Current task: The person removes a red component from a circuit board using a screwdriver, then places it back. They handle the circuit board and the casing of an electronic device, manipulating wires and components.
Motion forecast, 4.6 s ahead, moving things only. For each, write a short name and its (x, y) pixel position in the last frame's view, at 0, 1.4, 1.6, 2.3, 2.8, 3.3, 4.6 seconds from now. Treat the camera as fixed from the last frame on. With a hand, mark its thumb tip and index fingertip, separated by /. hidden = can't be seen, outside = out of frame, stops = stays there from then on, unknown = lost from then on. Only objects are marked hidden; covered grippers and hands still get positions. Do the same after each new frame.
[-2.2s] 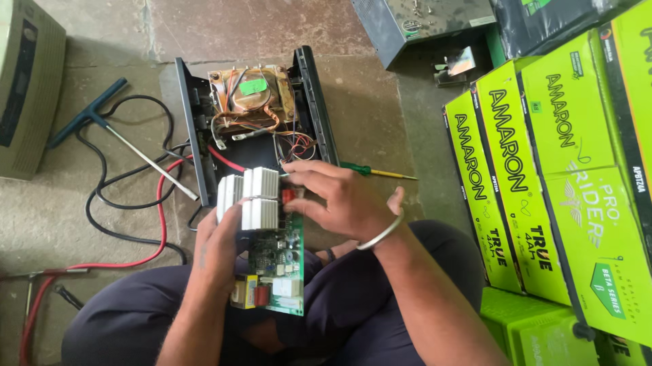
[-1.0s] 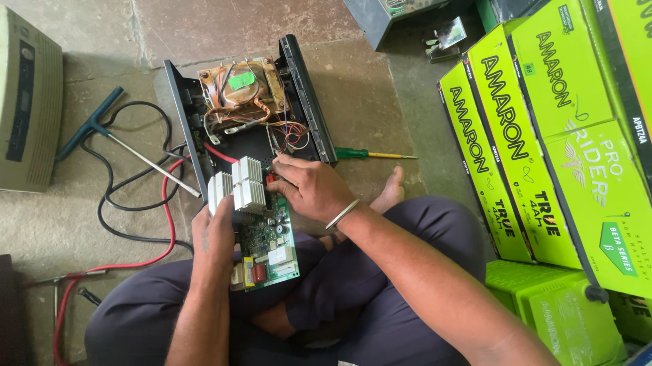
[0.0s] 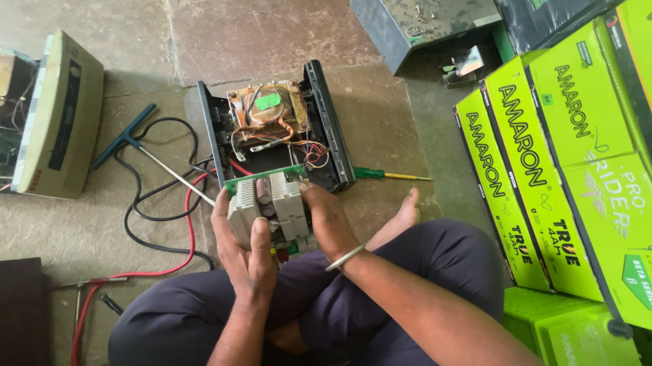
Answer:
green circuit board with heatsinks: (272, 211) (260, 220) (256, 225) (245, 227) (252, 238) (281, 226) (293, 230)
screwdriver shaft with yellow sleeve: (407, 177) (407, 177) (407, 177) (456, 172) (480, 170) (359, 200) (376, 201)
green screwdriver handle: (369, 173) (369, 173) (370, 166) (373, 151) (365, 174) stops
left hand: (260, 222)/(227, 191) (230, 204)/(236, 184) (201, 205)/(227, 185) (183, 208)/(217, 184) (194, 221)/(234, 178) (258, 203)/(254, 174) (285, 216)/(265, 181)
right hand: (309, 188)/(292, 199) (286, 200)/(281, 180) (338, 161)/(334, 151) (398, 156)/(400, 153) (413, 179)/(442, 180) (329, 204)/(318, 191) (326, 211)/(345, 207)

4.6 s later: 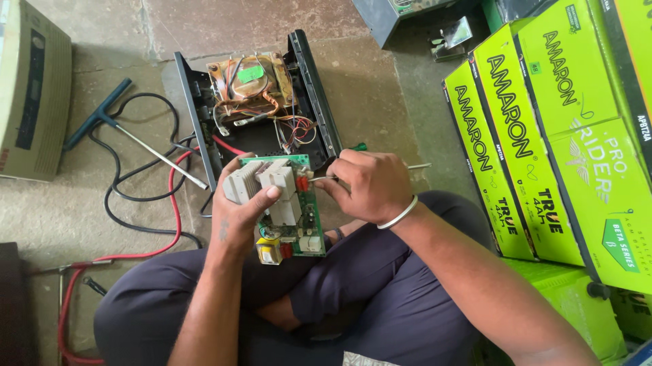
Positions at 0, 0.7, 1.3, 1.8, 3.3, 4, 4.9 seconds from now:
green circuit board with heatsinks: (283, 205) (283, 201) (281, 201) (288, 197) (293, 201) (276, 188) (291, 195)
screwdriver shaft with yellow sleeve: (369, 173) (382, 174) (371, 179) (381, 182) (384, 177) (391, 189) (396, 181)
left hand: (275, 190)/(252, 155) (298, 192)/(250, 160) (290, 189)/(246, 155) (297, 198)/(253, 160) (293, 183)/(255, 164) (289, 203)/(238, 152) (271, 199)/(254, 152)
right hand: (317, 184)/(337, 180) (322, 181)/(343, 184) (319, 178)/(336, 181) (303, 220)/(339, 187) (300, 209)/(341, 188) (345, 188)/(336, 176) (342, 189)/(340, 180)

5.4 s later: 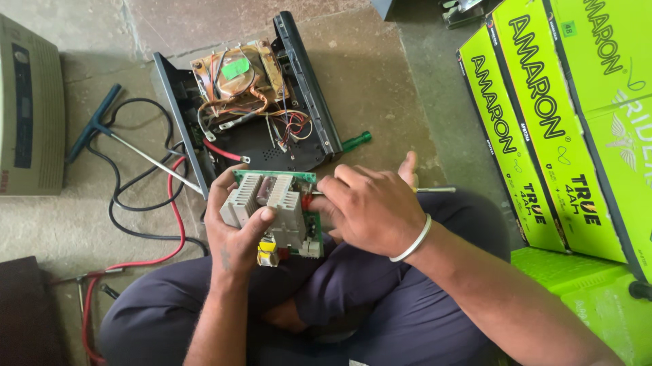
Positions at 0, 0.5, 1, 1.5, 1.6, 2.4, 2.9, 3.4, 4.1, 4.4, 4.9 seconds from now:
screwdriver shaft with yellow sleeve: (383, 191) (379, 190) (379, 192) (378, 194) (372, 192) (373, 198) (378, 197) (371, 201) (368, 203) (367, 202) (363, 196)
left hand: (271, 211)/(243, 169) (273, 208)/(245, 171) (270, 205)/(246, 170) (267, 205)/(243, 171) (258, 201)/(236, 169) (249, 203)/(233, 169) (251, 200)/(245, 169) (217, 197)/(237, 174) (240, 213)/(235, 179) (240, 212)/(239, 178) (231, 206)/(249, 176)
right hand: (314, 213)/(328, 194) (287, 243)/(333, 196) (287, 243)/(333, 200) (285, 240)/(334, 200) (282, 242)/(333, 197) (282, 243)/(334, 205) (283, 236)/(331, 208) (284, 247)/(329, 194) (282, 238)/(330, 188) (282, 236)/(329, 191) (280, 234)/(326, 194)

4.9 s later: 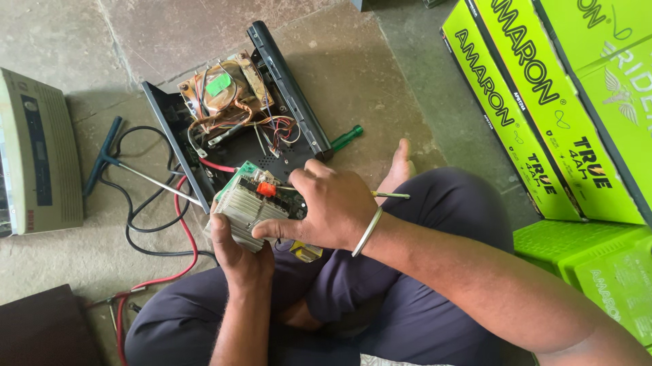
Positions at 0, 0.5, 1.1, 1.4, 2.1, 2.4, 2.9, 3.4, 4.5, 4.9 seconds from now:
green circuit board with heatsinks: (261, 210) (264, 211) (269, 212) (270, 211) (273, 212) (273, 213) (271, 212) (271, 211) (289, 222) (286, 228)
screwdriver shaft with yellow sleeve: (343, 191) (346, 191) (337, 190) (343, 190) (341, 190) (337, 189) (335, 190) (333, 185) (350, 181) (352, 178)
left hand: (214, 218)/(233, 186) (217, 216)/(237, 186) (213, 209)/(238, 188) (214, 212)/(241, 190) (216, 210)/(242, 191) (215, 212)/(241, 192) (213, 212)/(242, 190) (215, 219)/(242, 197) (228, 205)/(253, 193) (228, 197)/(260, 188)
right hand: (262, 239)/(309, 194) (260, 237)/(311, 195) (288, 203)/(300, 192) (294, 192)/(302, 188) (294, 193)/(300, 188) (288, 189)/(292, 182) (289, 189)/(290, 179) (284, 190)/(284, 177) (303, 192)/(309, 193) (302, 194)/(318, 198)

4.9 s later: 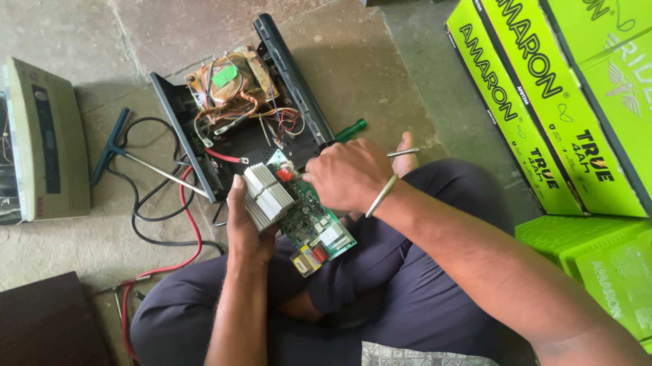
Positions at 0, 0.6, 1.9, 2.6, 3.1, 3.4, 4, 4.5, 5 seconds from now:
screwdriver shaft with yellow sleeve: (358, 163) (354, 166) (362, 172) (365, 170) (368, 171) (367, 176) (359, 176) stops
left hand: (235, 180)/(266, 174) (239, 173)/(269, 178) (250, 180)/(276, 181) (250, 180)/(275, 180) (251, 181)/(271, 180) (249, 182)/(269, 180) (244, 187)/(261, 184) (251, 191)/(267, 187) (249, 190)/(267, 189)
right hand: (308, 178)/(323, 182) (307, 186)/(322, 184) (319, 183)/(335, 187) (316, 183)/(329, 179) (321, 184)/(333, 181) (317, 184)/(330, 182) (305, 187)/(323, 187) (284, 231)/(324, 185) (285, 231)/(328, 187)

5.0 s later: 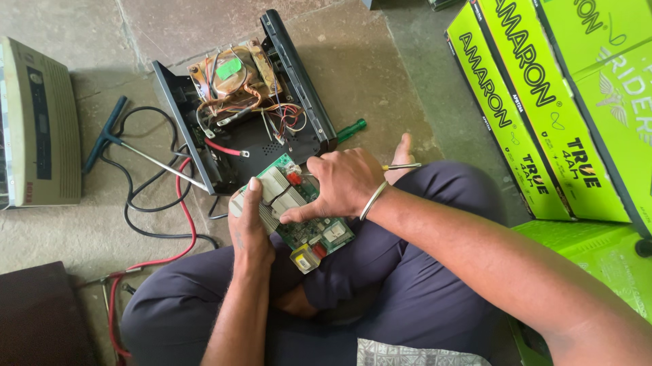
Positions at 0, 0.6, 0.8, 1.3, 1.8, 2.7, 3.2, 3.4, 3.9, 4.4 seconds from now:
green circuit board with heatsinks: (290, 212) (290, 211) (290, 212) (287, 215) (286, 212) (290, 211) (293, 229) (289, 228) (285, 236) (285, 238)
screwdriver shaft with yellow sleeve: (361, 171) (359, 171) (358, 170) (356, 172) (353, 174) (364, 167) (350, 163) (337, 174) (322, 187) (325, 188)
left hand: (252, 183)/(269, 184) (250, 183)/(265, 181) (250, 183)/(266, 181) (253, 184)/(267, 183) (246, 183)/(263, 182) (226, 184)/(259, 176) (243, 178)/(267, 178) (237, 182)/(264, 180) (246, 184)/(275, 192) (247, 185)/(275, 195)
right hand: (288, 226)/(331, 183) (288, 225)/(330, 184) (288, 226)/(329, 183) (288, 222)/(329, 185) (287, 218)/(323, 179) (315, 189)/(316, 179) (297, 189)/(287, 163) (292, 203)/(275, 167) (289, 204)/(282, 186) (287, 202)/(289, 187)

